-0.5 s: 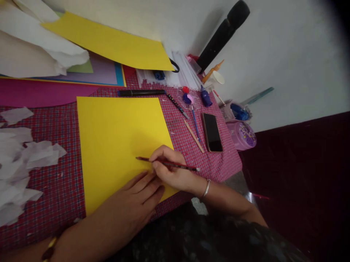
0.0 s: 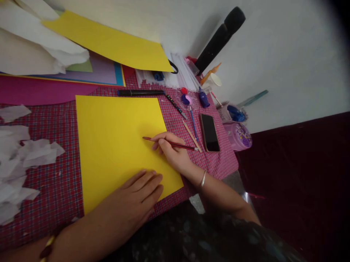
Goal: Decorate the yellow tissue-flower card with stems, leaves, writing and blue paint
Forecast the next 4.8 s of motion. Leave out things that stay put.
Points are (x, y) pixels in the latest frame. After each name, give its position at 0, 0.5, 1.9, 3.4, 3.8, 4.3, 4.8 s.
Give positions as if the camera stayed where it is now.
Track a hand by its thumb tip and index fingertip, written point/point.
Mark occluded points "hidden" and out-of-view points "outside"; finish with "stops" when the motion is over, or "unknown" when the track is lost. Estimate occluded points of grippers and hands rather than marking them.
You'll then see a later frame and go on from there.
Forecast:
red pencil: (170, 143) (168, 143) (157, 171) (160, 168) stops
left hand: (156, 205)/(163, 190) (155, 204)/(163, 190) (153, 204)/(169, 187) (147, 212)/(167, 192) (147, 210)/(166, 192) (147, 209)/(166, 192) (150, 211)/(166, 194)
right hand: (158, 139)/(151, 141) (156, 138)/(150, 141) (144, 172)/(141, 179) (147, 167)/(143, 173) (148, 167)/(143, 173) stops

